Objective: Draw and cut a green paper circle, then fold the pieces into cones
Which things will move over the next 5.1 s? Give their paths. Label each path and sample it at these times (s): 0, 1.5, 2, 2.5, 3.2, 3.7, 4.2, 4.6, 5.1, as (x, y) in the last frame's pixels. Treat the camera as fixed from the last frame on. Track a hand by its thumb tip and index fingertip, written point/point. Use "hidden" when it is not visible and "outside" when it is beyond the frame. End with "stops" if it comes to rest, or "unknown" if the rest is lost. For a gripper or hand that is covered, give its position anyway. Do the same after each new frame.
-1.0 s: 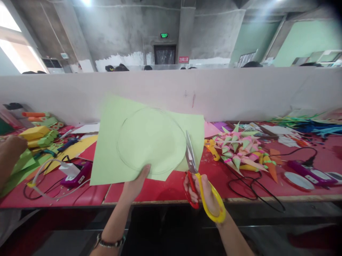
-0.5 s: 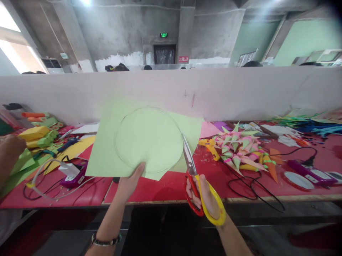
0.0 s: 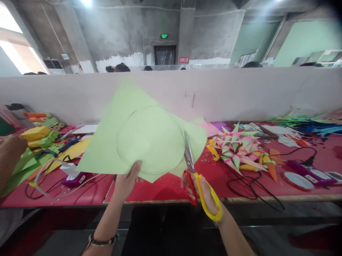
light green paper with a drawn circle: (146, 138) (145, 146) (138, 143) (144, 147) (144, 146) (144, 144) (145, 143) (162, 159) (149, 150)
scissors with red and yellow handles: (195, 177) (193, 180) (195, 181) (197, 180) (196, 181) (198, 179) (197, 180) (195, 192) (190, 184)
left hand: (140, 163)/(139, 180) (151, 166)/(148, 162) (139, 167)/(137, 161) (145, 175)/(141, 164) (141, 170)/(140, 164) (138, 168)/(139, 163) (138, 166)/(138, 165) (145, 171)/(157, 164) (145, 172)/(148, 166)
right hand: (200, 175)/(186, 183) (196, 178)/(186, 188) (196, 181)/(186, 187) (202, 178)/(188, 189) (199, 177)/(190, 191) (201, 179)/(187, 184) (202, 176)/(189, 189) (192, 174)/(186, 194) (190, 177)/(183, 195)

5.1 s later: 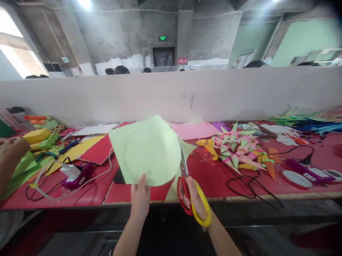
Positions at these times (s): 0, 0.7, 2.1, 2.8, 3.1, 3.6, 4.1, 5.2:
light green paper with a drawn circle: (149, 151) (143, 147) (151, 144) (148, 138) (150, 141) (149, 141) (166, 160) (153, 143)
scissors with red and yellow handles: (189, 183) (190, 180) (194, 177) (193, 180) (193, 179) (193, 178) (193, 190) (190, 175)
left hand: (144, 172)/(147, 166) (149, 173)/(143, 163) (142, 169)/(139, 161) (132, 160)/(133, 161) (132, 161)/(132, 163) (132, 159)/(132, 160) (159, 178)/(163, 170) (140, 166)/(138, 179)
right hand: (189, 177)/(182, 194) (192, 179)/(178, 188) (196, 176)/(185, 186) (195, 176)/(187, 191) (195, 179)/(184, 184) (196, 175)/(186, 189) (187, 174)/(183, 192) (195, 171)/(183, 188)

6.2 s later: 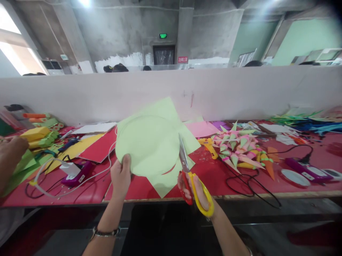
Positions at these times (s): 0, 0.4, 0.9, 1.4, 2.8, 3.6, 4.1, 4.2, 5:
light green paper with a drawn circle: (151, 142) (150, 142) (152, 139) (159, 151) (154, 138) (150, 135) (154, 141) (155, 141) (150, 141)
left hand: (128, 156)/(129, 165) (128, 156)/(129, 164) (120, 152)/(131, 148) (151, 167)/(148, 162) (147, 161)/(143, 178) (137, 156)/(139, 163) (138, 158)/(138, 169) (138, 158)/(138, 168) (131, 152)/(133, 152)

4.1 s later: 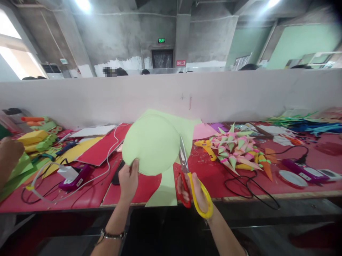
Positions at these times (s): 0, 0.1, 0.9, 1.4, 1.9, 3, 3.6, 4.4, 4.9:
light green paper with a drawn circle: (153, 143) (153, 143) (148, 144) (151, 146) (147, 147) (150, 147) (166, 152) (154, 141) (154, 140)
left hand: (137, 161)/(137, 171) (137, 161)/(137, 171) (130, 155)/(132, 155) (133, 157)/(135, 156) (130, 157)/(132, 159) (128, 152)/(132, 152) (162, 169)/(166, 171) (156, 165)/(158, 181) (151, 162)/(155, 181)

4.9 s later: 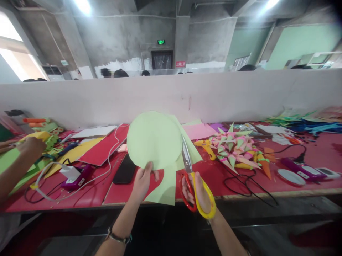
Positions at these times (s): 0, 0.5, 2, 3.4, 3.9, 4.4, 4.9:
light green paper with a drawn circle: (154, 140) (158, 141) (153, 141) (149, 143) (148, 143) (148, 145) (146, 146)
left hand: (151, 161)/(156, 180) (147, 162)/(148, 181) (138, 159)/(137, 172) (130, 158)/(130, 169) (130, 157)/(129, 168) (136, 162)/(138, 171) (137, 168)/(143, 180)
right hand: (196, 171)/(184, 185) (194, 171)/(182, 180) (193, 168)/(182, 179) (193, 168)/(182, 182) (192, 172)/(182, 180) (189, 175)/(178, 181) (190, 174)/(181, 183)

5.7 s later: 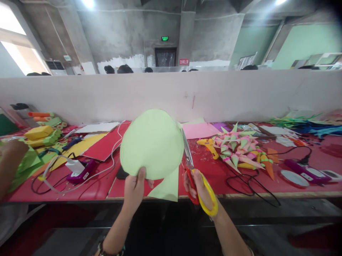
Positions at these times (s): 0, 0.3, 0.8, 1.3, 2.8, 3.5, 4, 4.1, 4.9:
light green paper with a drawn circle: (152, 144) (153, 144) (145, 142) (143, 143) (145, 146) (149, 147) (152, 148) (151, 148) (149, 146)
left hand: (143, 168)/(151, 185) (144, 167)/(148, 185) (133, 162)/(134, 175) (131, 163)/(133, 179) (129, 165)/(129, 178) (143, 164)/(145, 170) (144, 167)/(138, 176) (143, 166)/(138, 175) (140, 165)/(137, 174)
right hand: (195, 169)/(185, 182) (194, 170)/(186, 184) (193, 178)/(183, 180) (193, 178)/(185, 180) (193, 170)/(188, 183) stops

